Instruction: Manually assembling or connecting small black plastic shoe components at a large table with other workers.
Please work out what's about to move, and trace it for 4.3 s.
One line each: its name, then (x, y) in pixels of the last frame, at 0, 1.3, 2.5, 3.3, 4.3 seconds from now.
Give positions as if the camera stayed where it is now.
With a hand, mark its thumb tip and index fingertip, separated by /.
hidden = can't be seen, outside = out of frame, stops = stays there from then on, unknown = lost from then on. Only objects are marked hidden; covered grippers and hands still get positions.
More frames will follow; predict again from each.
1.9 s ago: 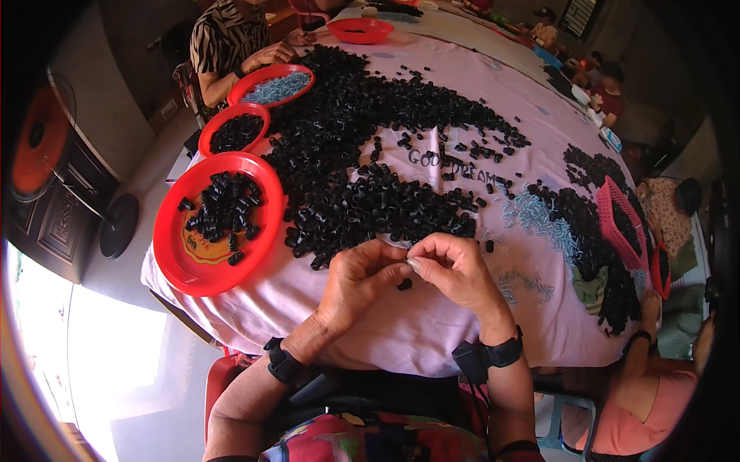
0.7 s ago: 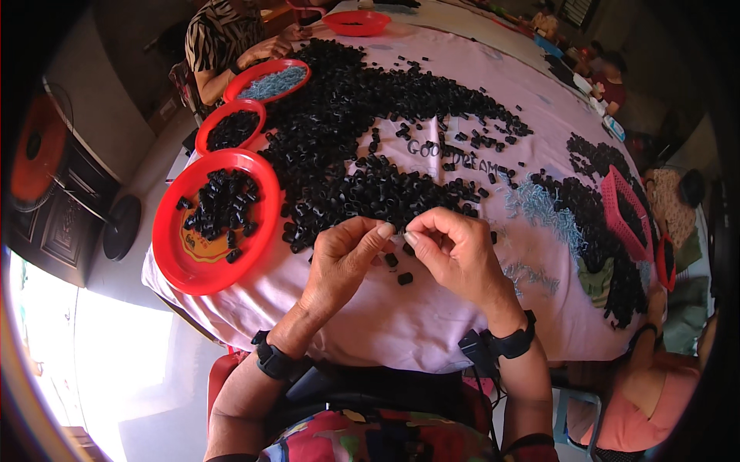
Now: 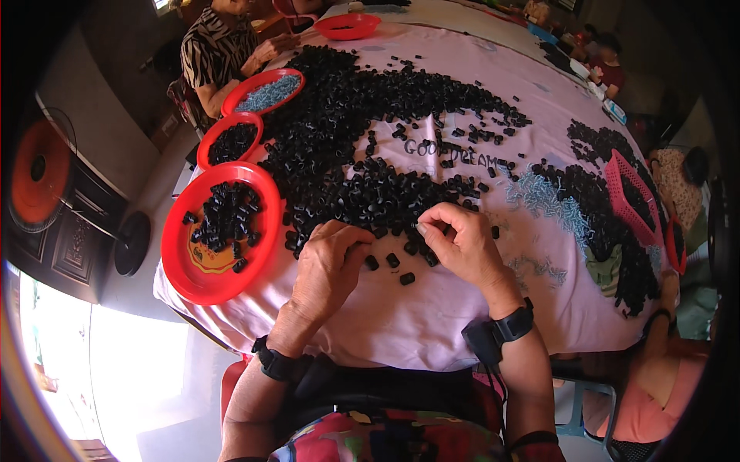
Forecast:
small light-blue pin: (417, 226) (413, 233) (411, 236) (408, 238) (400, 252)
left hand: (363, 249)/(366, 237) (346, 248)/(348, 235) (373, 241)/(376, 219) (380, 245)/(380, 231) (391, 264)/(393, 246)
right hand: (425, 226)/(427, 223) (422, 234)/(423, 230) (420, 238)/(420, 232) (417, 239)/(418, 234) (408, 253)/(405, 245)

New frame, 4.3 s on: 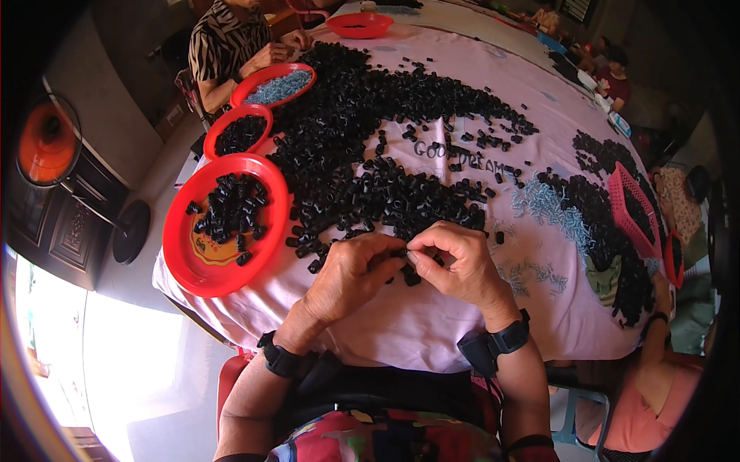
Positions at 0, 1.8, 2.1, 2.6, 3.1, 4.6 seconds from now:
small light-blue pin: (407, 252) (378, 230) (380, 229) (384, 235) (385, 239) hidden
small black plastic cord lock: (401, 253) (375, 236) (381, 238) stops
left hand: (397, 264)/(399, 246) (371, 245)/(372, 232) (378, 249)/(378, 238) (380, 247)/(381, 238) (379, 249)/(380, 241) (380, 240)/(381, 239)
right hand: (415, 254)/(412, 245) (392, 231)/(384, 226) (393, 232)/(384, 225) (395, 237)/(387, 225) (395, 242)/(392, 234) (389, 253)/(380, 226)

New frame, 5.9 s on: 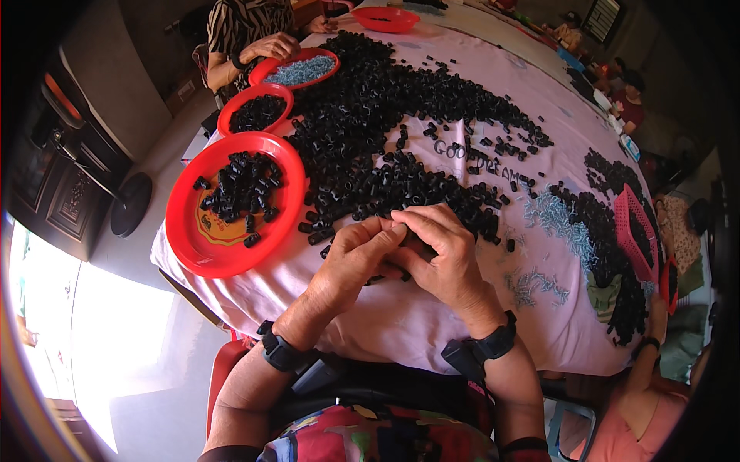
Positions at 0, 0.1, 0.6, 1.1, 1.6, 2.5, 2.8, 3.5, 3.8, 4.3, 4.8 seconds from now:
left hand: (395, 227)/(406, 235) (394, 227)/(406, 239) (395, 229)/(411, 243) (394, 226)/(408, 232) (392, 222)/(406, 232) (241, 171)/(259, 166) (227, 175)/(245, 164) (359, 231)/(367, 218) (380, 248)/(389, 236) (375, 234)/(380, 222) (375, 233)/(393, 212)
right hand: (395, 249)/(395, 211) (397, 248)/(398, 211) (401, 247)/(400, 220) (406, 240)/(407, 211) (406, 239)/(407, 209) (396, 263)/(395, 240) (412, 235)/(410, 217) (455, 208)/(455, 202) (474, 216)/(474, 216) (477, 253)/(479, 245) (457, 233)/(454, 223)

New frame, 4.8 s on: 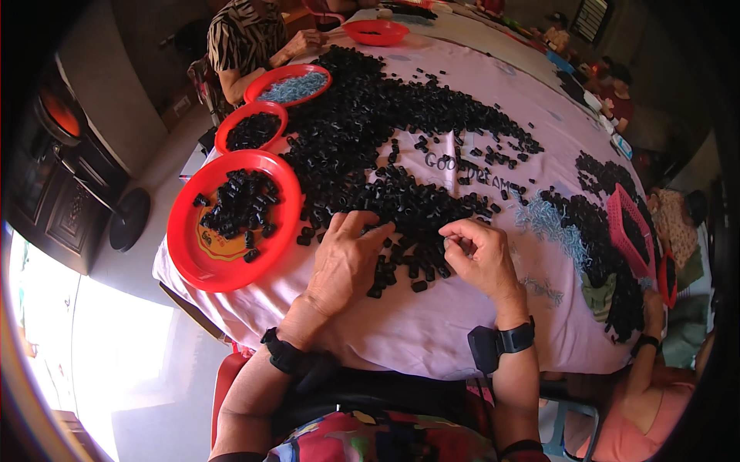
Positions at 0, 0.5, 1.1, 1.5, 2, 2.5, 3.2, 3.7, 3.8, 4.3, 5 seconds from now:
small light-blue pin: hidden (427, 247) (418, 247) (409, 249) (410, 248) (413, 248) (364, 210) (390, 233) (390, 234) (392, 236) hidden
small black plastic cord lock: hidden hidden (392, 245) (406, 245) (408, 250) (411, 250) (364, 212) (391, 236) (390, 235) (392, 237) (394, 243)
left hand: (370, 246)/(387, 224) (375, 251)/(381, 237) (386, 253)/(383, 239) (400, 256)/(398, 248) (405, 254)/(407, 247) (407, 253)/(410, 248) (355, 215)/(364, 205) (384, 238)/(391, 230) (386, 239)/(392, 231) (386, 240)/(391, 234) (389, 250)/(389, 243)
right hand: (450, 243)/(446, 233) (434, 249)/(434, 240) (424, 249)/(422, 240) (418, 250)/(415, 240) (421, 249)/(413, 239) (421, 248)/(418, 241) (385, 246)/(384, 237) (411, 227)/(404, 219) (409, 229)/(399, 218) (403, 238)/(396, 226) (404, 245)/(400, 238)

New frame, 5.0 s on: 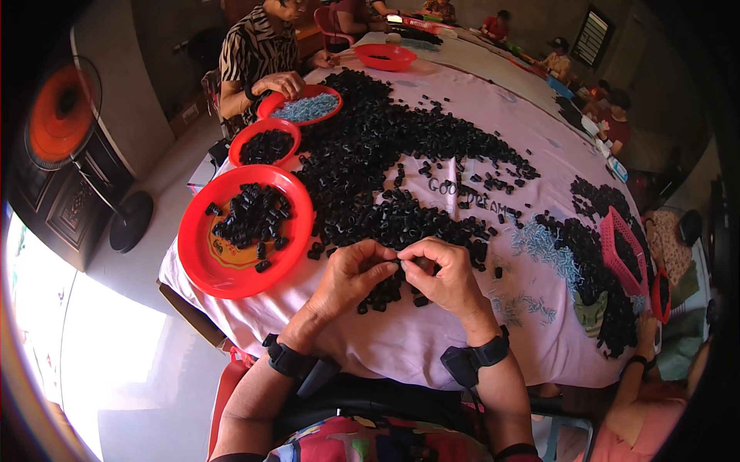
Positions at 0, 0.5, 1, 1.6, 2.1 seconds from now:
right hand: (407, 262)/(404, 256) (405, 267)/(404, 260) (405, 269)/(403, 262) (399, 267)/(395, 245) (395, 274)/(392, 238)

